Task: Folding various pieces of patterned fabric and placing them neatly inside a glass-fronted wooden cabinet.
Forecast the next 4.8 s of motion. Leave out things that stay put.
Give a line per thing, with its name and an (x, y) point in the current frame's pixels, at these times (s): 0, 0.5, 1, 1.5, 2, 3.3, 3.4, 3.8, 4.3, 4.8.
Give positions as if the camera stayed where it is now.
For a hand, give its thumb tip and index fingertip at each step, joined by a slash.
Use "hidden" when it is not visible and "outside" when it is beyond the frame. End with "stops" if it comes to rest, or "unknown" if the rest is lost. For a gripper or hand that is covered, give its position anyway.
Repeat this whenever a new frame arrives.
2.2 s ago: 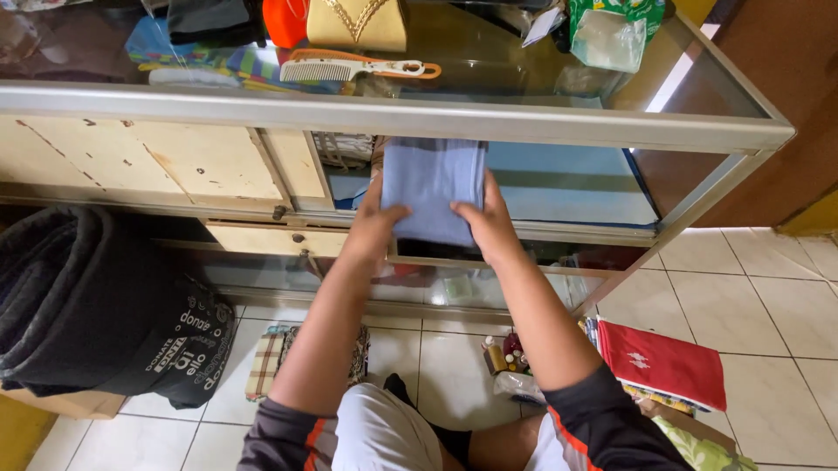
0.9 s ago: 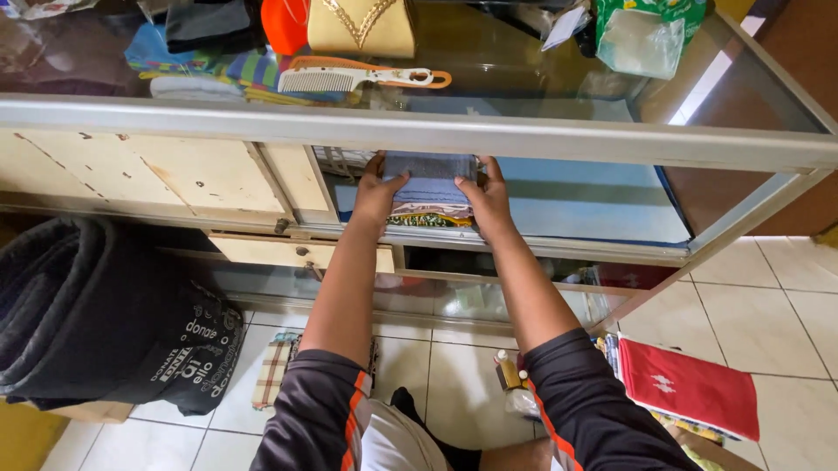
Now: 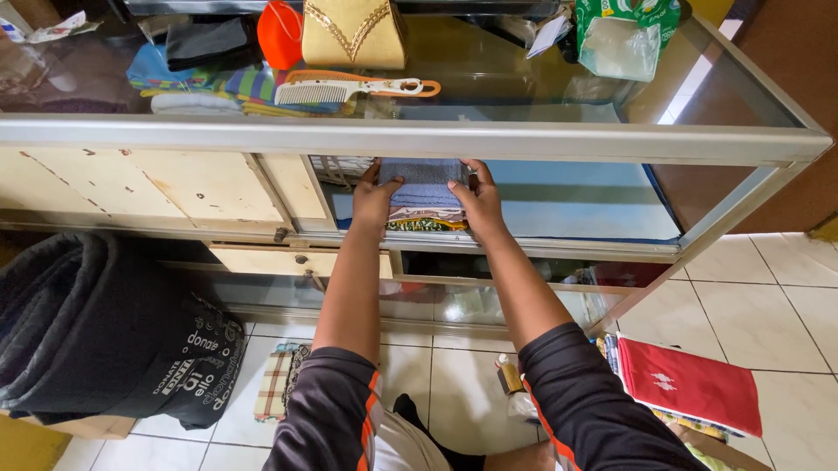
left hand: (403, 174)/(380, 160) (402, 174)/(380, 161) (409, 177)/(394, 200) (417, 199)/(383, 163) (413, 197)/(382, 166) (403, 193)/(383, 168) (402, 194)/(382, 169) (401, 193)/(383, 170) (421, 204)/(391, 166) (419, 200)/(400, 173)
right hand: (445, 183)/(456, 157) (445, 190)/(456, 162) (440, 212)/(458, 162) (442, 217)/(464, 163) (444, 210)/(464, 161) (445, 215)/(461, 166) (444, 214)/(460, 165) (444, 214)/(463, 165) (443, 219)/(458, 164) (445, 216)/(450, 176)

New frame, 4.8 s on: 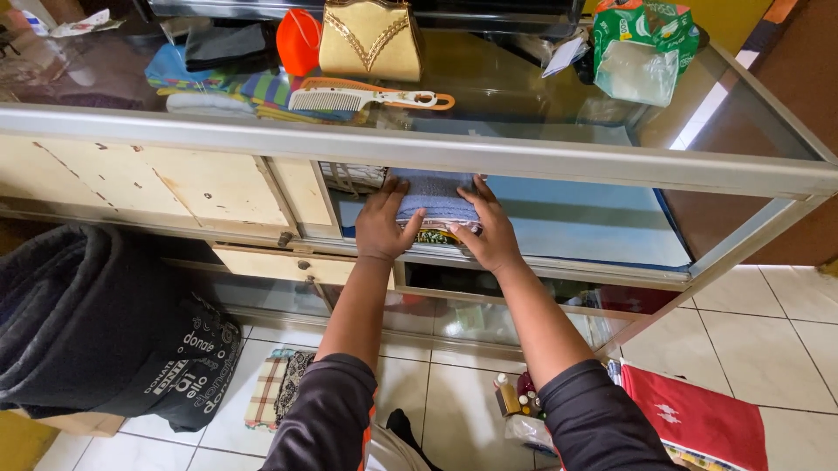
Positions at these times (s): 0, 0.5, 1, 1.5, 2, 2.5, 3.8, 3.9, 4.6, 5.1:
left hand: (426, 209)/(408, 182) (421, 208)/(405, 182) (426, 212)/(406, 182) (430, 215)/(405, 183) (428, 213)/(405, 185) (428, 215)/(406, 189) (312, 429)/(296, 401) (304, 437)/(289, 412) (339, 430)/(337, 395) (337, 401)/(339, 396)
right hand: (450, 227)/(457, 188) (452, 226)/(460, 189) (451, 227)/(459, 188) (453, 225)/(458, 191) (452, 226)/(459, 192) (453, 219)/(457, 195) (406, 366)/(392, 338) (397, 376)/(384, 346) (366, 401)/(362, 378) (361, 401)/(361, 376)

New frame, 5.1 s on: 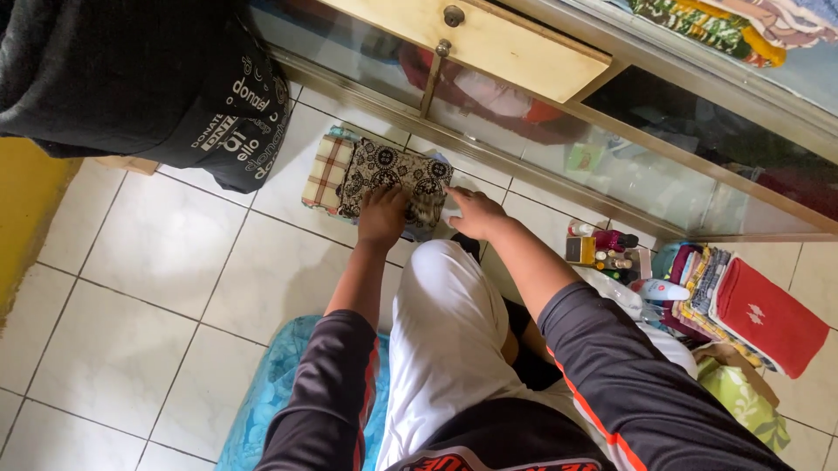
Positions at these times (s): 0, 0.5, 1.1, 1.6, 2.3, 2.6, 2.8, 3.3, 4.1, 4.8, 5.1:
black and cream paisley cloth: (395, 184) (397, 180) (393, 179) (386, 175) (442, 231) (596, 334) (646, 338) (787, 404) outside outside outside
left hand: (403, 203)/(405, 198) (403, 214)/(415, 194) (395, 226)/(415, 195) (393, 223)/(412, 193) (403, 193)/(413, 191) (486, 245)/(498, 240) (488, 254)/(497, 249) (584, 275)/(601, 260) (703, 251)/(659, 189) (785, 118)/(702, 39) outside
right hand: (450, 221)/(448, 190) (445, 192)/(445, 179) (434, 188)/(449, 169) (404, 188)/(428, 169) (434, 252)/(418, 240) (552, 299)/(571, 251) (646, 286)/(619, 263) (707, 295)/(629, 271) (760, 265)/(785, 199) (818, 81)/(819, 45) outside

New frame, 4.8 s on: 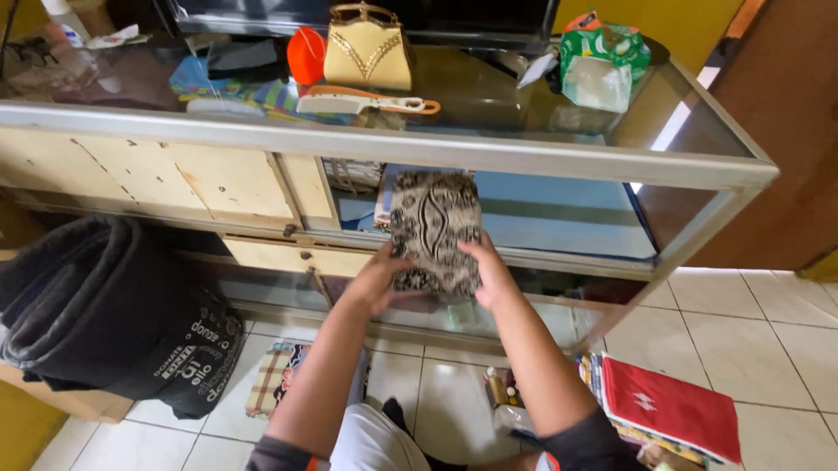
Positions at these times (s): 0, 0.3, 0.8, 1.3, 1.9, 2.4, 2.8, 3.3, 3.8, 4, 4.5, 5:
black and cream paisley cloth: (436, 234) (435, 217) (437, 191) (428, 178) (426, 177) stops
left hand: (415, 261)/(393, 241) (423, 226)/(391, 201) (413, 188)/(392, 179) (411, 167)/(389, 169) (410, 171)/(388, 173) (406, 181)/(393, 160) (397, 174)/(385, 178) (391, 169)/(392, 179) (394, 176)/(399, 180) (393, 177)/(397, 180) (390, 177)/(392, 176) (407, 180)/(380, 178)
right hand: (463, 242)/(475, 228) (451, 217)/(480, 193) (460, 178)/(488, 171) (447, 157)/(462, 161) (449, 165)/(467, 164) (449, 178)/(470, 168) (447, 179)/(470, 164) (449, 180)/(475, 162) (453, 185)/(461, 160) (452, 181)/(467, 159) (450, 179)/(468, 160) (459, 191)/(453, 195)

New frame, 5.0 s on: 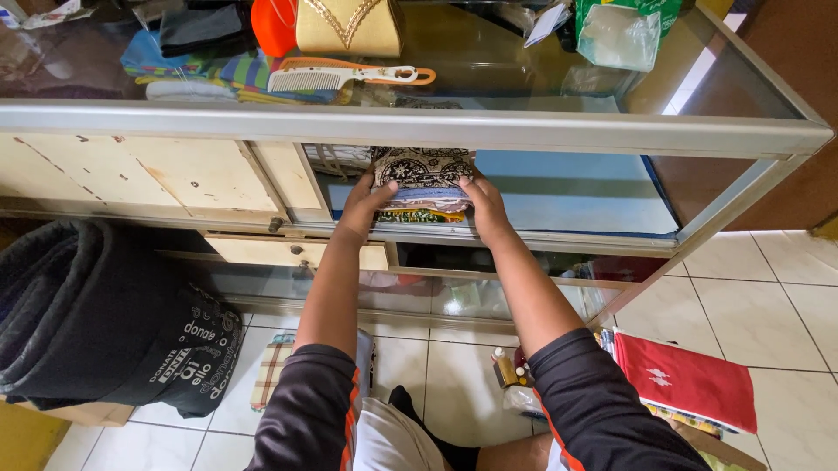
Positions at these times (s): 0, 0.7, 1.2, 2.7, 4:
left hand: (401, 179)/(370, 174) (399, 190)/(377, 165) (394, 185)/(373, 173) (390, 200)/(371, 174) (393, 196)/(374, 169)
right hand: (462, 183)/(455, 188) (441, 203)/(453, 198) (446, 198)/(453, 192) (476, 194)/(468, 163) (464, 195)/(460, 165)

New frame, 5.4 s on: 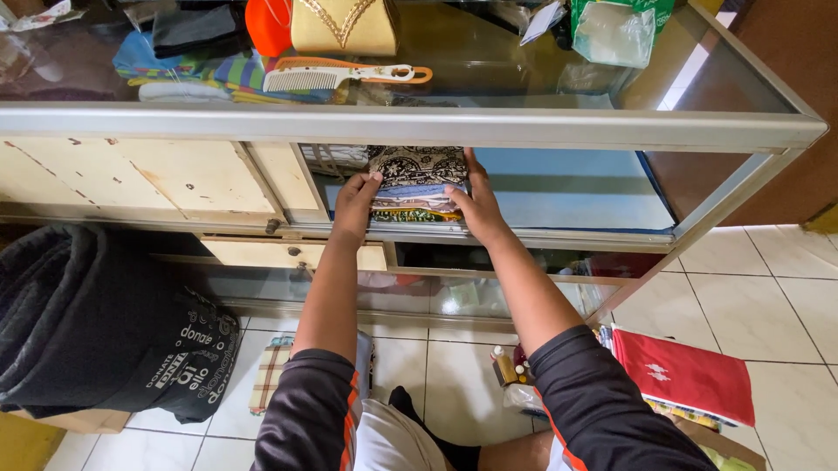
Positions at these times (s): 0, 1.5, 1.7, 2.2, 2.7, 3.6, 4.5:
left hand: (375, 173)/(378, 185) (375, 175)/(371, 184) (375, 175)/(370, 184) (373, 173)/(372, 179) (374, 173)/(373, 180) (363, 171)/(366, 180) (371, 163)/(363, 171)
right hand: (444, 185)/(466, 144) (462, 167)/(451, 150) (455, 169)/(450, 151) (462, 168)/(449, 152) (464, 165)/(454, 150) (460, 165)/(451, 152) (444, 179)/(454, 146)

